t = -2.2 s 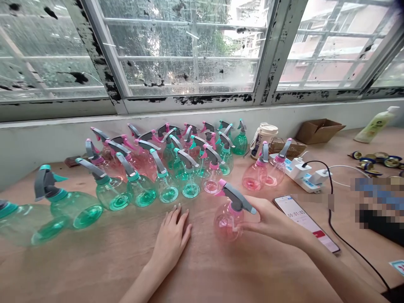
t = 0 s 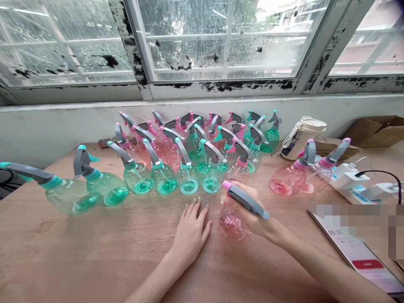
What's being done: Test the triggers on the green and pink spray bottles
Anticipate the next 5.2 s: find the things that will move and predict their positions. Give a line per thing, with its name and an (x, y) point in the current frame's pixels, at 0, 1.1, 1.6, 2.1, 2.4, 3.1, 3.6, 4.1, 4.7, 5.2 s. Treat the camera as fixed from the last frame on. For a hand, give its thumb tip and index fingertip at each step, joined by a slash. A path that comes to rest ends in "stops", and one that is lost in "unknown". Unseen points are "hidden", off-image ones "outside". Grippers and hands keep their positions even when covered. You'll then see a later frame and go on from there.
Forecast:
pink spray bottle: (235, 216) (233, 214) (233, 215) (233, 215) (233, 214) (235, 217) (257, 215) (266, 181) (265, 169) (265, 169)
pink spray bottle: (290, 176) (290, 176) (290, 176) (290, 176) (290, 176) (290, 176) (290, 176) (290, 176) (290, 176) (297, 170)
right hand: (223, 199)/(231, 206) (225, 196)/(222, 195) (225, 197)/(225, 202) (224, 199)/(218, 195) (224, 197)/(223, 199) (223, 203)/(225, 184) (251, 214)/(256, 208) (263, 172)/(272, 172) (294, 181)/(297, 183) (288, 163)/(295, 163)

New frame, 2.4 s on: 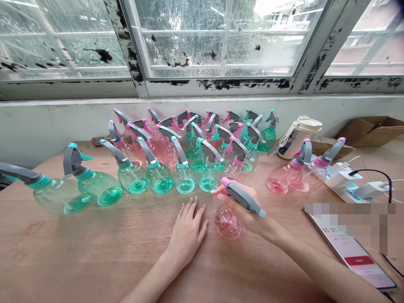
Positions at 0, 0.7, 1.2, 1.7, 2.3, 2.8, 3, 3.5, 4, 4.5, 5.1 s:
pink spray bottle: (230, 215) (231, 217) (253, 215) (263, 180) (262, 169) stops
pink spray bottle: (286, 174) (286, 174) (286, 174) (286, 174) (286, 174) (298, 170) (305, 172) (289, 217) (273, 234) (245, 217) (247, 211)
right hand: (221, 197)/(219, 199) (220, 203)/(222, 184) (248, 213)/(252, 207) (260, 172)/(269, 171) (290, 181)/(293, 183) (284, 163)/(291, 162) (295, 164)/(300, 164) (276, 221)/(275, 209) (246, 227)/(242, 189) (228, 195)/(223, 190) (227, 192)/(227, 197)

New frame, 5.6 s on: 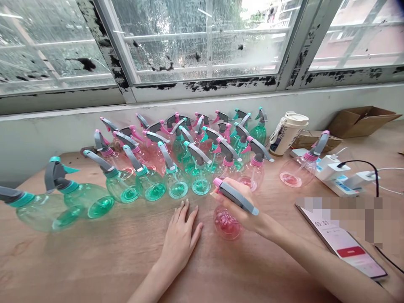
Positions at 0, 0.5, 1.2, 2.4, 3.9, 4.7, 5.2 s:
pink spray bottle: (229, 215) (230, 214) (230, 217) (229, 217) (263, 220) (276, 170) (275, 169)
right hand: (217, 196)/(224, 202) (216, 195)/(216, 198) (216, 198)/(221, 207) (216, 203)/(212, 201) (263, 212)/(262, 205) (273, 155)/(274, 157) (315, 167)/(315, 169)

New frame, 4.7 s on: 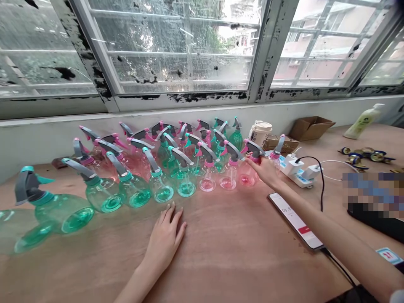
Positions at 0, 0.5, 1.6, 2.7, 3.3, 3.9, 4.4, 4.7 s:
pink spray bottle: (272, 158) (272, 158) (230, 210) (215, 215) (202, 213) (198, 214) stops
right hand: (246, 156)/(248, 159) (276, 164)/(278, 166) (227, 204)/(228, 204) (213, 203)/(201, 200) (190, 198)/(185, 196) (186, 199)/(182, 202) (187, 201)/(189, 205) (188, 203)/(183, 201)

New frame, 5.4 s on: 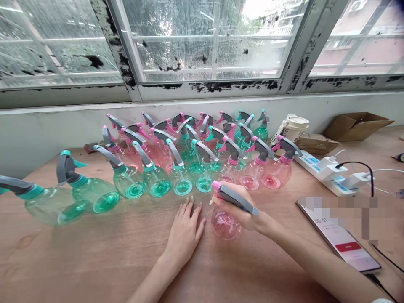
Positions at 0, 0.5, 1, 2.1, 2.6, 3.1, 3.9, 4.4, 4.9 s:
pink spray bottle: (227, 215) (227, 215) (228, 216) (253, 212) (320, 167) (299, 167) (298, 175) stops
left hand: (202, 218)/(201, 207) (202, 218)/(202, 206) (202, 218)/(202, 206) (201, 217)/(201, 205) (202, 216)/(201, 204) (202, 216)/(201, 204) (43, 247)/(35, 245) unknown
right hand: (215, 200)/(221, 207) (215, 201)/(207, 200) (215, 199)/(217, 205) (264, 205)/(260, 201) (336, 152)/(329, 159) (308, 157)/(307, 160) (262, 246)/(258, 242) unknown

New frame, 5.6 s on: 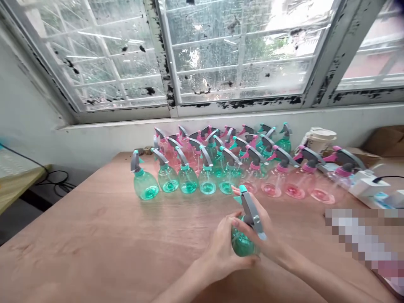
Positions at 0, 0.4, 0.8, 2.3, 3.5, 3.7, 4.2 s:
green spray bottle: (244, 231) (248, 220) (241, 206) (244, 209) (246, 209) stops
left hand: (258, 266)/(246, 216) (264, 250)/(248, 207) (213, 199)/(213, 195) (224, 217)/(229, 205) stops
right hand: (231, 217)/(232, 193) (238, 201)/(237, 189) (234, 194)/(228, 185) (236, 193)/(239, 198) (237, 196)/(234, 191) (237, 199)/(235, 194) (237, 197)/(237, 196)

